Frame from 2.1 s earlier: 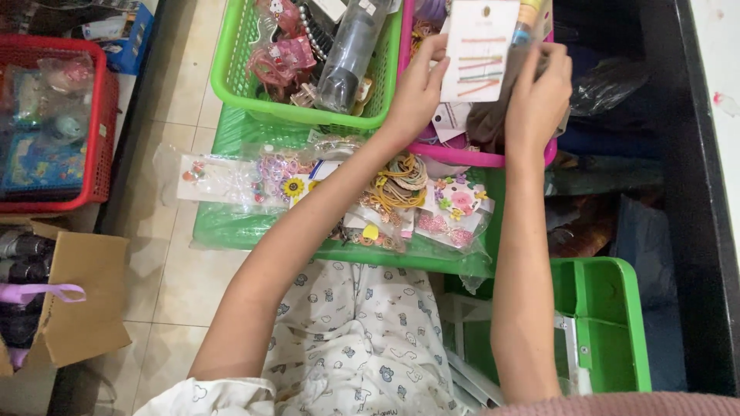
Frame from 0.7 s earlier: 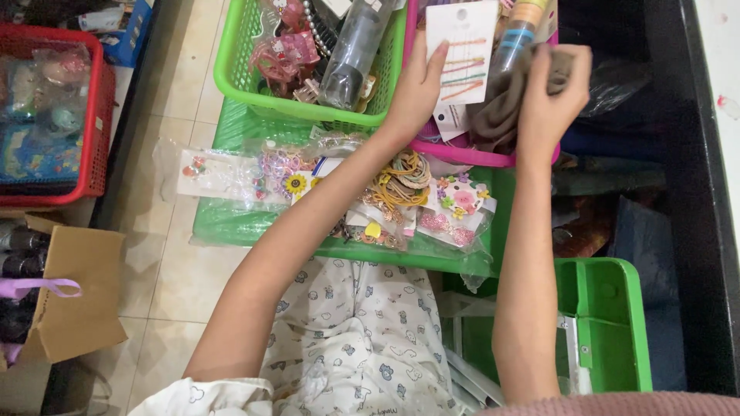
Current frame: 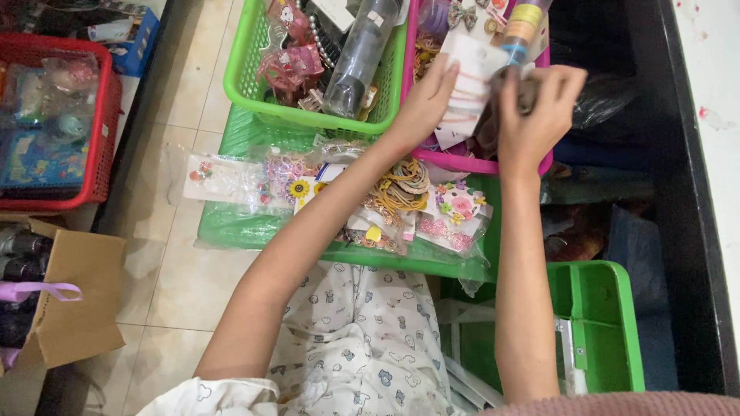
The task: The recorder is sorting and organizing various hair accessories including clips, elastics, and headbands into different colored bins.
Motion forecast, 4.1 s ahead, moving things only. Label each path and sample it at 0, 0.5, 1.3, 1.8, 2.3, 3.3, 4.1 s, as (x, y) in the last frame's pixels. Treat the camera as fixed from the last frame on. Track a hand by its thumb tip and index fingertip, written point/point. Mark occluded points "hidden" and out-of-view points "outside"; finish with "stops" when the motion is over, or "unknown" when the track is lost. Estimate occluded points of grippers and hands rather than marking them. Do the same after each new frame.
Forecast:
white card of colored hairpins: (471, 84) (474, 93) (468, 63) (479, 59) (466, 60) (455, 90) (451, 67)
brown cloth: (506, 102) (504, 101) (466, 102) (472, 101) (471, 101) (465, 121) (461, 111)
left hand: (453, 67)/(456, 57) (460, 73)/(462, 67) (450, 61)/(459, 53) (455, 57)/(469, 48) (446, 52)/(456, 45) (459, 49)/(489, 60) (421, 44)/(438, 32)
right hand: (521, 66)/(537, 75) (512, 76)/(530, 78) (449, 102)/(467, 93) (456, 89)/(474, 80) (453, 95)/(467, 83) (454, 103)/(470, 79) (444, 104)/(467, 88)

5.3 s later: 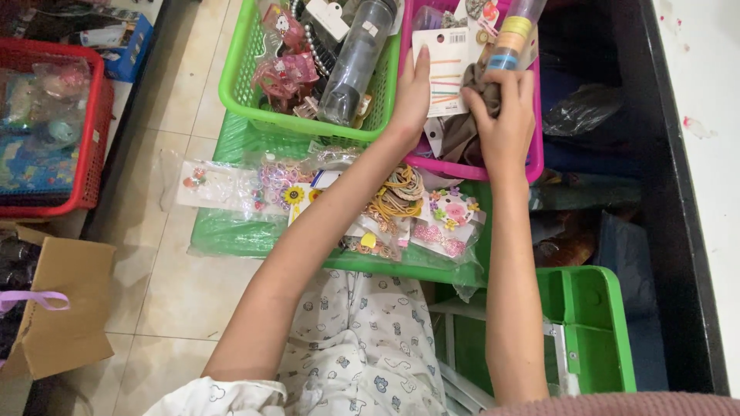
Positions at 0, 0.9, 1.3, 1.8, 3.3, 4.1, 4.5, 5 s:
white card of colored hairpins: (444, 73) (457, 88) (457, 87) (437, 105) (451, 51) (374, 126) (342, 183) (350, 174)
brown cloth: (472, 116) (466, 116) (475, 132) (479, 118) (459, 134) (451, 132) stops
left hand: (423, 50)/(430, 44) (446, 59)/(463, 58) (430, 54)/(453, 61) (446, 77)/(453, 84) (440, 61)/(438, 43) (392, 161)/(349, 93) (380, 224)/(306, 159) (373, 200)/(326, 154)
right hand: (463, 93)/(486, 80) (462, 87)/(470, 81) (506, 78)/(505, 78) (526, 80)/(525, 79) (482, 87)/(474, 78) (503, 91)/(476, 88) (497, 96)/(469, 90) (493, 100)/(469, 95)

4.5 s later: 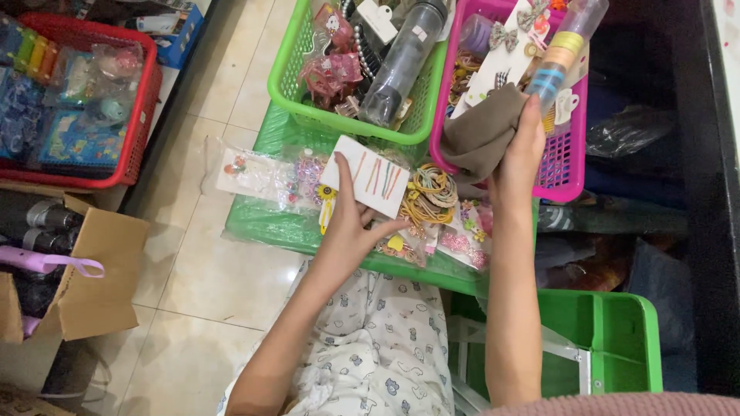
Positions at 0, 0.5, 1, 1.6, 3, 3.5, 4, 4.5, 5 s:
white card of colored hairpins: (369, 177) (378, 169) (379, 165) (362, 153) stops
brown cloth: (480, 134) (480, 137) (528, 146) (567, 121) (511, 116) (490, 112) (486, 115) (484, 123) (478, 117)
white card of colored hairpins: hidden hidden hidden (482, 136) (480, 62) (480, 86) (483, 82) (482, 91) (493, 73)
left hand: (405, 222)/(338, 151) (400, 197)/(357, 147) (408, 205)/(400, 185) (468, 141)/(460, 116) (432, 50)/(438, 47) (460, 65)/(471, 69) (456, 59)/(470, 66) (472, 73)/(483, 80) (455, 58)/(471, 57)
right hand: (539, 101)/(509, 93) (535, 105)/(509, 98) (616, 128)/(609, 108) (653, 97)/(632, 99) (544, 84)/(564, 70) (483, 112)/(485, 92) (503, 95)/(510, 78) (496, 96)/(502, 76) (474, 110)/(475, 95)

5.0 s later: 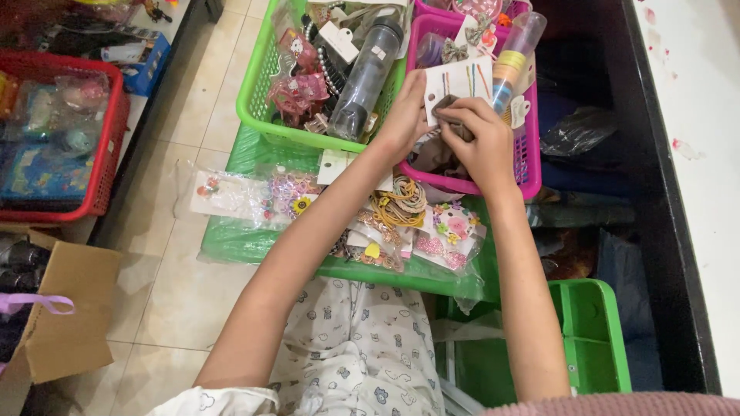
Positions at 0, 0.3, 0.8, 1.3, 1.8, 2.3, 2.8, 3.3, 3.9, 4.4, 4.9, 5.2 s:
brown cloth: (449, 129) (446, 139) (470, 131) (477, 139) (462, 156) (468, 137) (433, 95) (461, 124) (464, 123) (456, 148) stops
white card of colored hairpins: (458, 89) (453, 72) (448, 110) (464, 101) (465, 97) (422, 109) (417, 119) (428, 106) (433, 112) (435, 111) (434, 117) (435, 117)
left hand: (422, 77)/(436, 75) (405, 73)/(421, 69) (435, 88)/(440, 93) (427, 85)/(435, 91) (426, 73)/(431, 61) (391, 59)/(414, 49) (418, 66)/(438, 49) (399, 67)/(421, 44) (403, 69)/(420, 46) (406, 69)/(433, 53) (417, 73)/(448, 67) (417, 72)/(449, 66)
right hand: (444, 124)/(444, 110) (454, 124)/(455, 114) (502, 99)/(513, 87) (527, 91)/(532, 88) (480, 106)/(486, 103) (512, 95)/(509, 91) (420, 92)/(429, 71) (491, 82)/(499, 70) (464, 100)/(470, 93) (443, 151)/(447, 137) stops

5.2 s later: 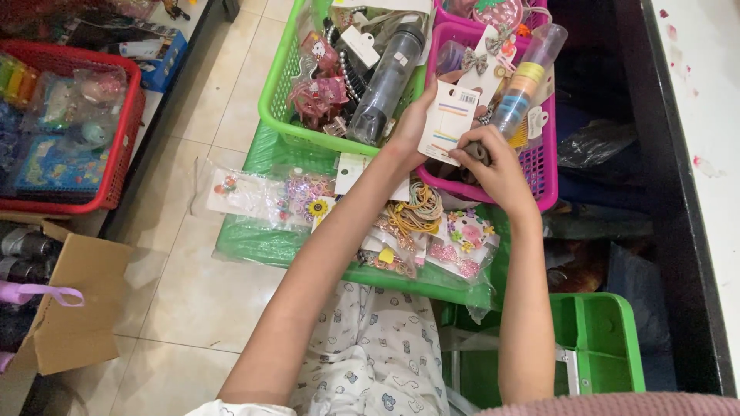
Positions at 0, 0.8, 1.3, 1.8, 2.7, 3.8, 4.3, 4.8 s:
brown cloth: (473, 157) (450, 145) (474, 144) (483, 139) (482, 147) (494, 146) (475, 152) (472, 149)
white card of colored hairpins: (449, 122) (448, 102) (438, 101) (446, 108) (453, 116) (447, 110) (463, 111) (458, 117)
left hand: (433, 77)/(464, 72) (424, 74)/(438, 52) (406, 69)/(414, 43) (412, 74)/(433, 58) (433, 74)/(464, 71) (417, 69)/(470, 77) (482, 116)/(476, 91) (445, 80)/(475, 89)
right hand: (452, 156)/(463, 146) (453, 145)/(462, 136) (499, 125)/(514, 103) (491, 124)/(503, 113) (514, 108)/(514, 87) (557, 116)/(544, 104) (491, 119)/(491, 108) (494, 117)/(494, 108)

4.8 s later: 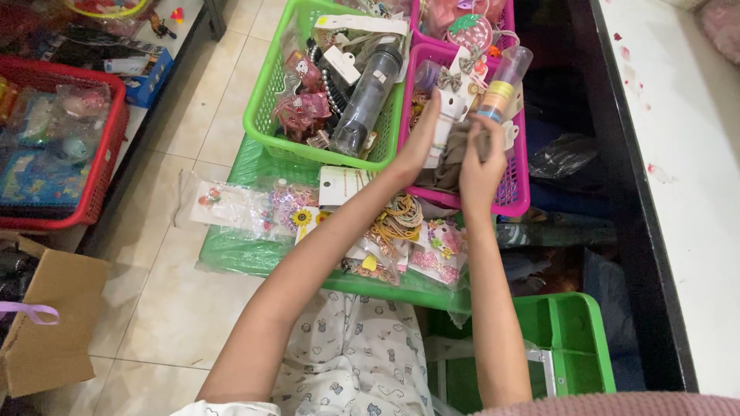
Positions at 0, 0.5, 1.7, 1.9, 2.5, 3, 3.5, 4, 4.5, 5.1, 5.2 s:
brown cloth: (456, 157) (459, 159) (456, 173) (456, 182) (446, 168) (460, 164) (540, 158) (519, 160) (515, 163) (497, 162) (500, 159)
white card of colored hairpins: (443, 127) (435, 128) (434, 122) (423, 149) (379, 177) (390, 177) (401, 176) stops
white card of snap hair clips: hidden hidden hidden hidden hidden hidden (442, 161) (450, 157) (440, 114) (438, 138) (443, 122)
left hand: (430, 93)/(458, 102) (417, 91)/(436, 88) (395, 140)/(374, 99) (375, 161)/(419, 146) (348, 197)/(367, 180) (385, 209)/(388, 178) (432, 150)/(439, 144) (439, 150)/(431, 135) (431, 97)/(419, 101) (424, 119)/(430, 136) (426, 117)/(431, 123)
right hand: (475, 127)/(475, 119) (481, 133)/(483, 124) (460, 146)/(452, 147) (452, 157)/(445, 158) (472, 137)/(455, 140) (503, 128)/(487, 127) (639, 140)/(622, 119) (609, 143)/(595, 130) (601, 147)/(591, 134) (569, 133)/(554, 126) (574, 132)/(558, 126)

